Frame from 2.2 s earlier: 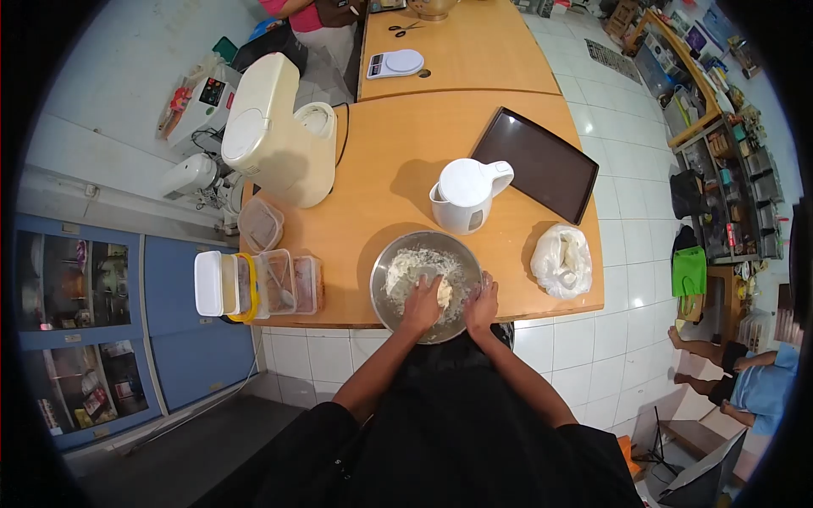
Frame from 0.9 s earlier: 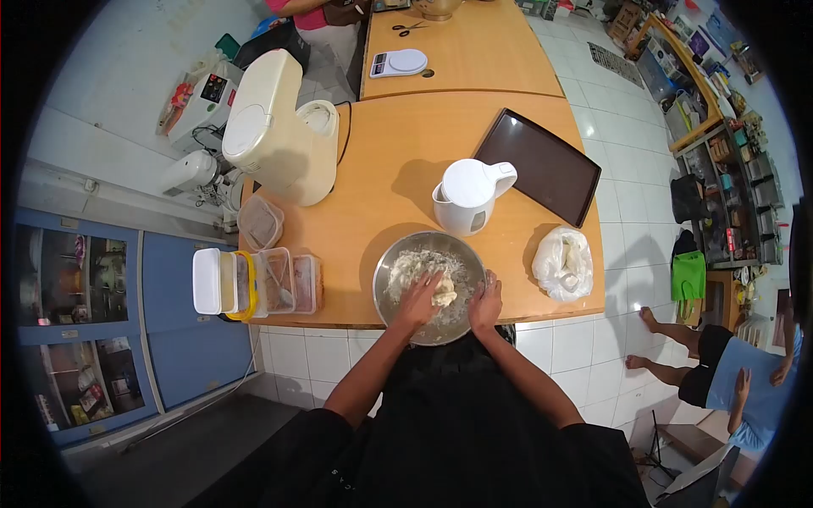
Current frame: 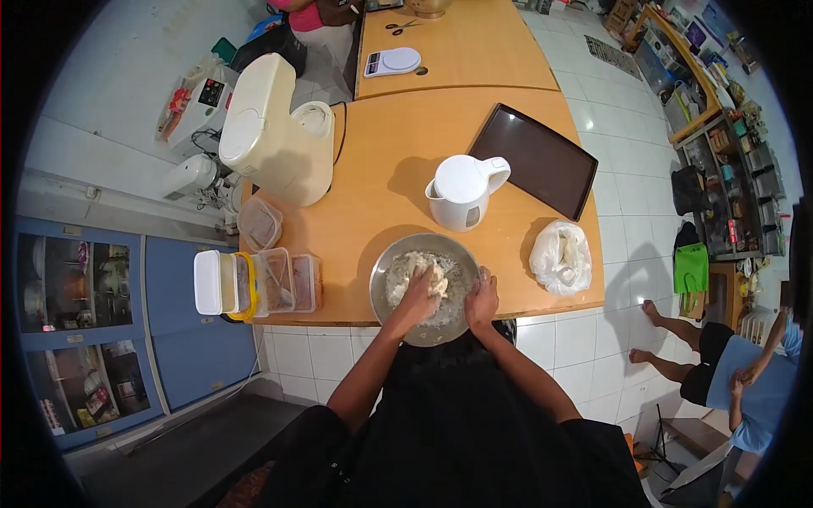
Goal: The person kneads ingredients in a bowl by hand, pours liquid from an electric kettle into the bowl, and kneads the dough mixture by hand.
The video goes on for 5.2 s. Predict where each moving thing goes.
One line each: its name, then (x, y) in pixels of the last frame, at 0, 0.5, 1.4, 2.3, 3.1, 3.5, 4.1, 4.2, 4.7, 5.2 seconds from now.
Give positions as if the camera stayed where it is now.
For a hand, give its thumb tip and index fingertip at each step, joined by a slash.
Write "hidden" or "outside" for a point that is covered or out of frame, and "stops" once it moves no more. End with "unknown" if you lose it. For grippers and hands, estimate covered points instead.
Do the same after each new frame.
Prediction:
lump of dough: (428, 276) (435, 292) (425, 271) (434, 309) (428, 282) (435, 304) (426, 291) (428, 288) stops
left hand: (431, 295)/(429, 267) (435, 315)/(440, 280) (435, 274)/(427, 251) (442, 321)/(441, 305) (439, 292)/(436, 269) (441, 316)/(443, 289) (430, 319)/(432, 279) (433, 317)/(435, 277) (432, 308)/(442, 279) (431, 305)/(436, 272)

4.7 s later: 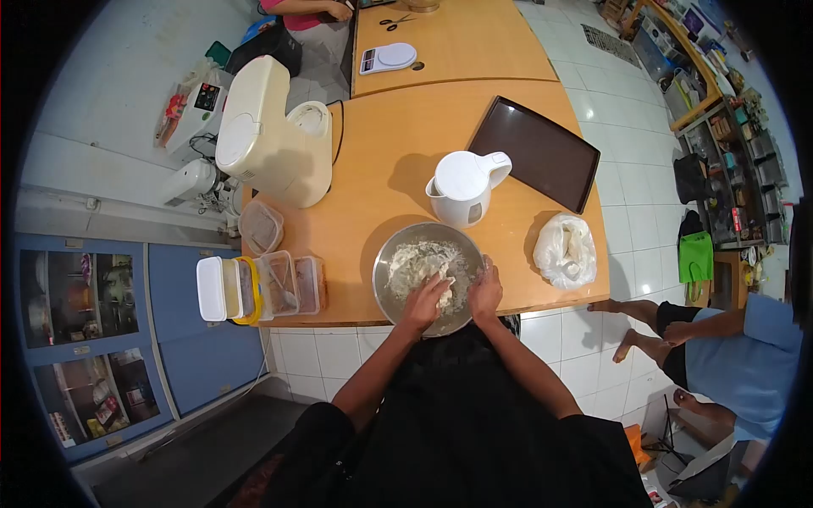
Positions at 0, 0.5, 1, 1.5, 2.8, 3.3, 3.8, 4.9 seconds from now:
left hand: (436, 307)/(446, 277) (435, 304)/(439, 271) (426, 305)/(423, 272) (426, 296)/(430, 270) (423, 301)/(433, 281) (425, 300)/(429, 272) (421, 304)/(425, 269) (424, 294)/(437, 274)

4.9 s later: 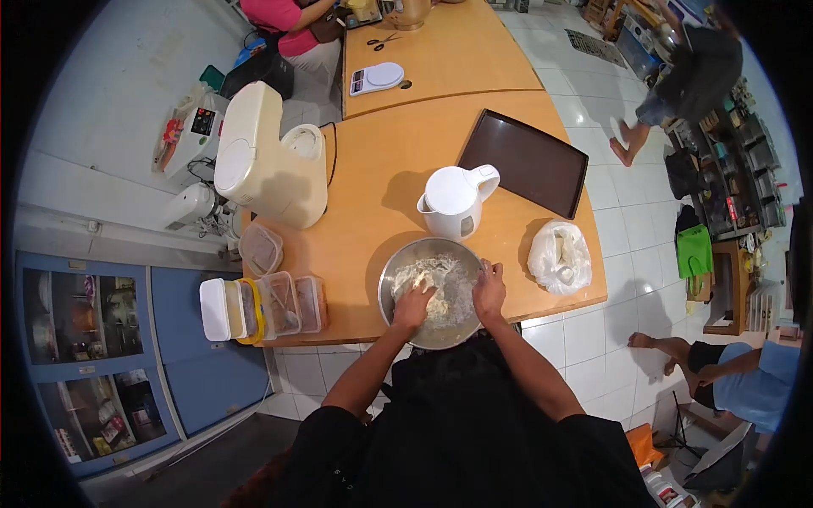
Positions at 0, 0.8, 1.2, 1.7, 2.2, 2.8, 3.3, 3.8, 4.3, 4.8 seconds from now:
lump of dough: (428, 297) (430, 298) (429, 300) (431, 296) (429, 297) (415, 284) stops
white electric kettle: (453, 202) (453, 202) (453, 202) (453, 202) (453, 202) (452, 200) (454, 200) (461, 199) (469, 211) (460, 234)
left hand: (422, 308)/(434, 287) (432, 318)/(429, 284) (431, 319)/(429, 288) (426, 308)/(424, 285) (435, 318)/(434, 284) (434, 313)/(437, 282) (426, 314)/(421, 286) (398, 283)/(414, 276) (400, 284)/(406, 277) (397, 288)/(404, 281)
right hand: (481, 273)/(482, 262) (476, 275)/(474, 262) (476, 276)/(475, 263) (473, 271)/(477, 257) (479, 248)/(480, 244) (498, 162)/(470, 168) (495, 160)/(477, 164) (509, 173)/(501, 177) (525, 181)/(514, 188) (519, 204)/(503, 205)

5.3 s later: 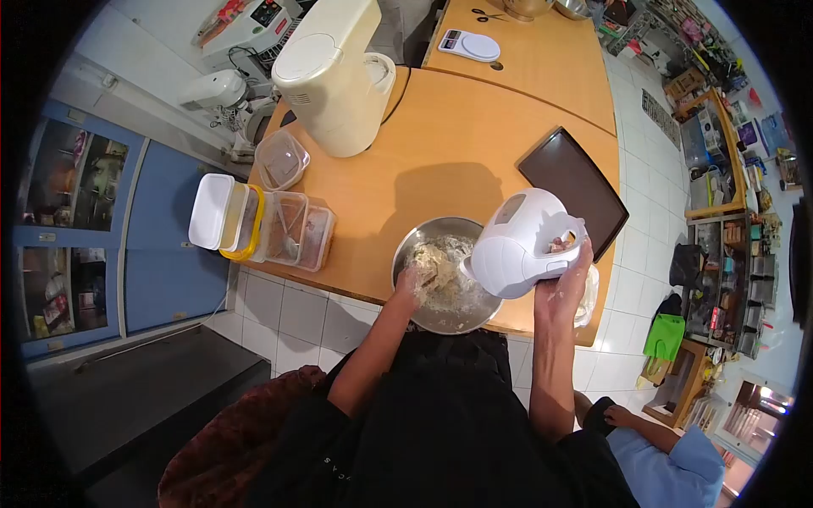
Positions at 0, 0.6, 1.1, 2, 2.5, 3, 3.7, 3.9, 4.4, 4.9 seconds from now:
lump of dough: (431, 267) (433, 267) (432, 268) (432, 268) (433, 268) (436, 269) (440, 274) (442, 274) (446, 274) (442, 284)
white electric kettle: (522, 243) (517, 246) (513, 248) (521, 247) (519, 245) (525, 240) (503, 190) (497, 184) stops
left hand: (417, 259)/(428, 257) (422, 264)/(429, 258) (424, 264)/(431, 258) (425, 269)/(425, 259) (429, 271)/(424, 256) (440, 277)/(448, 262) (432, 284)/(443, 263) (435, 284)/(444, 261) (440, 287)/(453, 262) (441, 300)/(446, 273)
right hand: (590, 242)/(570, 232) (577, 244)/(559, 233) (567, 244)/(545, 237) (578, 243)/(556, 235) (575, 238)/(553, 233) (594, 233)/(579, 231) (568, 214)/(544, 189) (561, 208)/(538, 181) (556, 204)/(528, 183) (557, 208)/(525, 203)

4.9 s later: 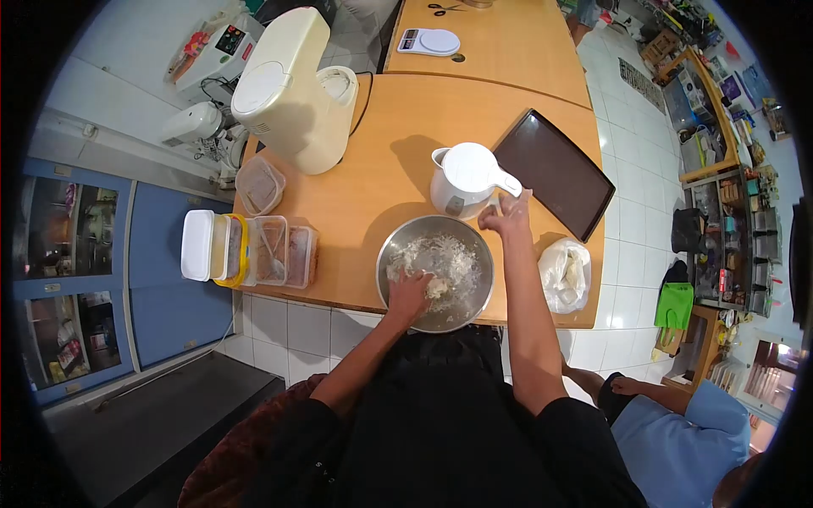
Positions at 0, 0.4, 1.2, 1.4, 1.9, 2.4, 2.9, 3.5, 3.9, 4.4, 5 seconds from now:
lump of dough: (426, 286) (433, 296) (435, 257) (430, 268) (441, 306) (435, 267) (440, 282) (426, 282) (438, 285) (443, 267) (429, 295)
left hand: (426, 302)/(428, 274) (433, 315)/(445, 294) (439, 252)/(435, 236) (435, 287)/(443, 260) (432, 316)/(450, 292) (432, 263)/(443, 256) (427, 303)/(444, 279) (417, 304)/(433, 283) (425, 297)/(444, 281) (432, 289)/(446, 263) (432, 318)/(433, 283)
right hand: (531, 193)/(499, 193) (486, 266)/(491, 253) (483, 266)/(484, 262) stops

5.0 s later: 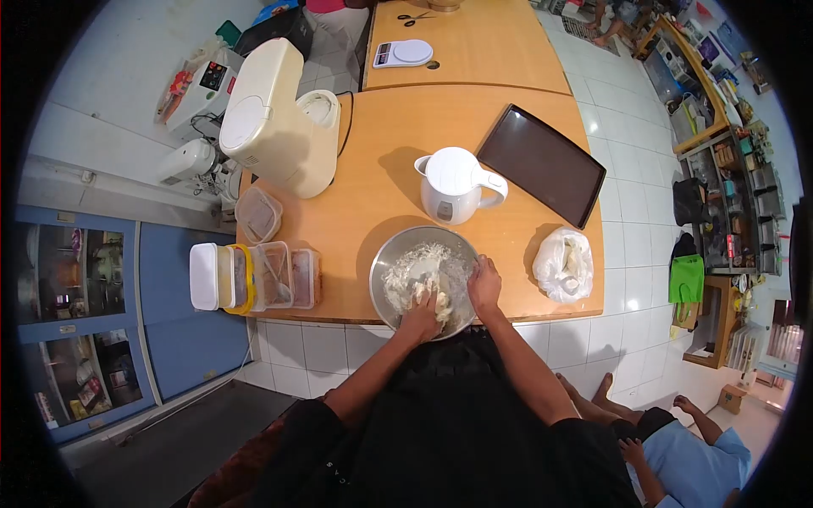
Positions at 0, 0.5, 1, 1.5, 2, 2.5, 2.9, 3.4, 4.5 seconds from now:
lump of dough: (432, 301) (432, 274) (429, 287) (427, 285) (433, 298) (434, 292) (431, 307) (431, 280) (433, 282)
left hand: (438, 323)/(434, 289) (434, 284)/(439, 257) (427, 313)/(433, 279) (428, 294)/(435, 274) (433, 317)/(444, 294) (430, 305)/(446, 277) (430, 312)/(431, 290) (436, 272)/(433, 253) (438, 287)/(436, 265)

